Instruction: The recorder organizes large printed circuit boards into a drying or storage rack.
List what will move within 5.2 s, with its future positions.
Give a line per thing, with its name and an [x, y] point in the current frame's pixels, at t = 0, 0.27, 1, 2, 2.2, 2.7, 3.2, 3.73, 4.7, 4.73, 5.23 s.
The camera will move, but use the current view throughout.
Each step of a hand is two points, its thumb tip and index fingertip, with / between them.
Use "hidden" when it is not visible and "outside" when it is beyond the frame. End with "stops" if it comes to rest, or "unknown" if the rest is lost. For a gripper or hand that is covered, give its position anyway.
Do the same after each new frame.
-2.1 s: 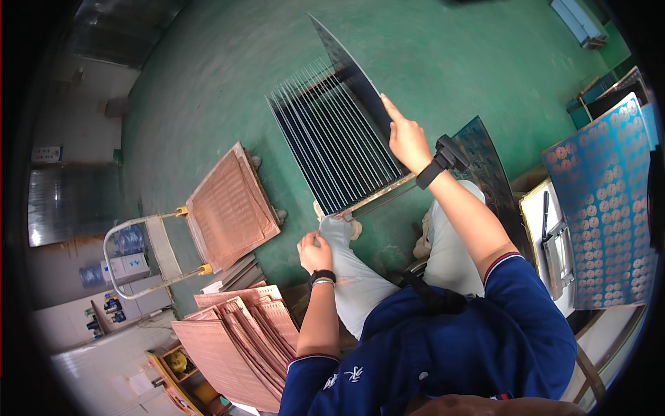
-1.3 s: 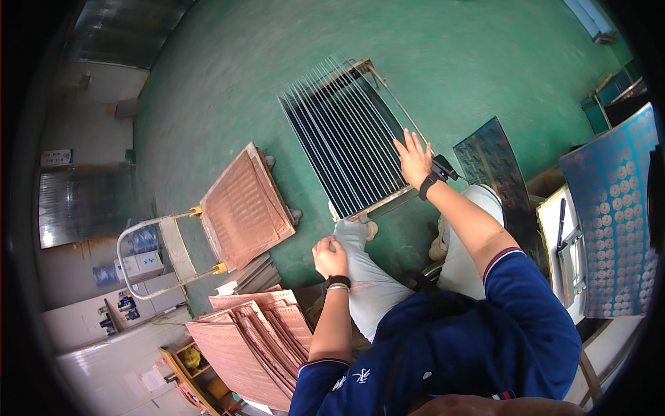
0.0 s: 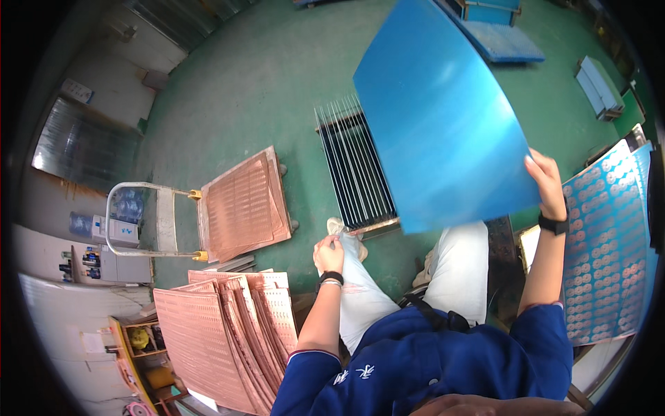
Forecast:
blue circuit board with copper traces: [442, 120] [433, 162] [409, 128] [414, 148] [422, 122] [422, 188] [379, 142] [401, 183] [411, 166] [412, 168] [417, 172]
left hand: [336, 240]/[336, 239] [310, 208]/[330, 192] [311, 217]/[302, 204] [308, 241]/[322, 220] [337, 251]/[342, 228] [286, 252]/[294, 238] [327, 263]/[328, 228] [300, 249]/[311, 231] [312, 261]/[313, 244] [308, 261]/[311, 244] [297, 260]/[300, 243]
right hand: [524, 161]/[513, 160] [549, 213]/[534, 211] [545, 161]/[546, 150] [521, 174]/[511, 160] [513, 191]/[507, 169] [571, 212]/[555, 189] [494, 227]/[481, 203] [545, 212]/[518, 190] [543, 203]/[536, 184] [547, 203]/[540, 184] [542, 220]/[541, 191]

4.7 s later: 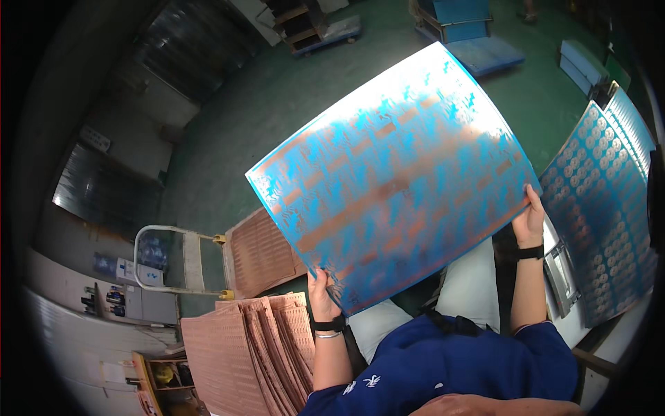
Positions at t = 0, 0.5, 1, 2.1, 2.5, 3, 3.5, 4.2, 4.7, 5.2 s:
blue circuit board with copper traces: [394, 179] [398, 182] [396, 196] [378, 182] [407, 185] [434, 119] [394, 146] [390, 147] [401, 167] hidden
left hand: [318, 269]/[321, 256] [310, 271]/[312, 258] [310, 278]/[308, 262] [334, 261]/[330, 243] [342, 250]/[343, 235] [357, 274]/[357, 266] [350, 265]/[350, 264] [375, 213]/[374, 205] [413, 207]/[402, 199] [403, 199]/[401, 203]
right hand: [529, 184]/[519, 170] [526, 200]/[522, 176] [537, 196]/[519, 175] [516, 214]/[502, 204] [506, 238]/[497, 232] [481, 178]/[479, 173] [427, 187]/[425, 174] [418, 181]/[413, 160] [416, 205]/[412, 187] [429, 216]/[425, 198]

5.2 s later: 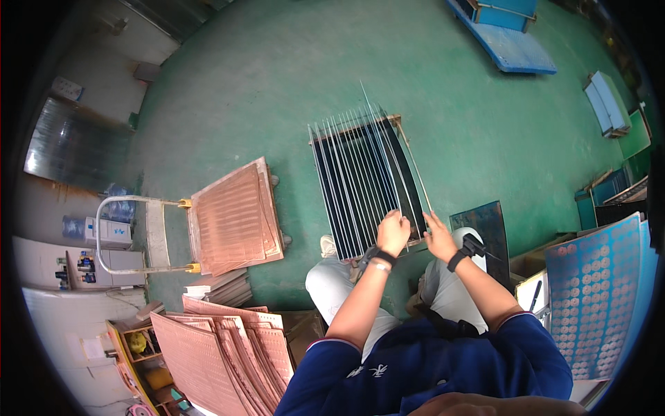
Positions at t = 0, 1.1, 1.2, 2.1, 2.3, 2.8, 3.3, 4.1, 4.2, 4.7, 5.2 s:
blue circuit board with copper traces: [384, 151] [380, 205] [376, 221] [329, 205] [351, 224] [386, 241] [374, 224] [380, 230] [382, 230] [359, 183] [428, 234]
left hand: [404, 217]/[400, 219] [335, 324]/[331, 298] [312, 326]/[315, 309] [351, 328]/[338, 291] [315, 326]/[304, 294] [320, 320]/[313, 297] [320, 319]/[308, 298] [334, 323]/[325, 300] [332, 321]/[324, 298] [312, 327]/[325, 298] [348, 332]/[354, 307]
right hand: [426, 234]/[427, 213] [499, 249]/[484, 230] [533, 223]/[521, 202] [458, 275]/[447, 253] [528, 236]/[510, 218] [506, 275]/[494, 245] [500, 275]/[490, 245] [497, 262]/[491, 233] [497, 262]/[492, 232] [468, 258]/[464, 226] [510, 216]/[488, 201]

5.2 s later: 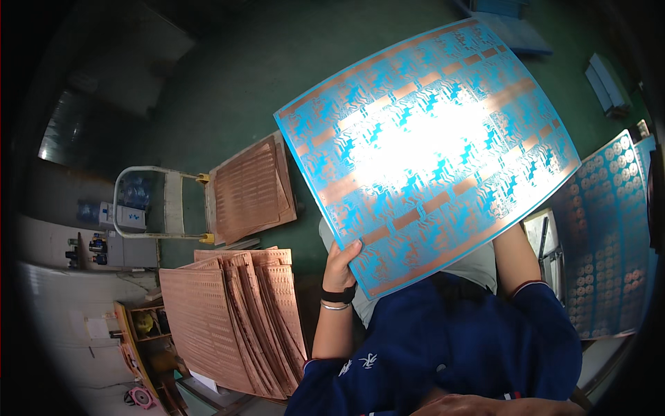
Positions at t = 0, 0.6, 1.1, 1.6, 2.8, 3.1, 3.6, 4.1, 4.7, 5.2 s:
blue circuit board with copper traces: [426, 154] [440, 146] [389, 163] [353, 125] [380, 128] [443, 86] [405, 103] [408, 114] [396, 113] [406, 135]
left hand: [356, 244]/[362, 224] [357, 243]/[355, 224] [281, 233]/[290, 218] [349, 231]/[346, 213] [308, 216]/[302, 204] [352, 223]/[347, 212] [359, 228]/[363, 220] [391, 168]/[393, 161] [407, 174]/[400, 157] [410, 174]/[403, 164]

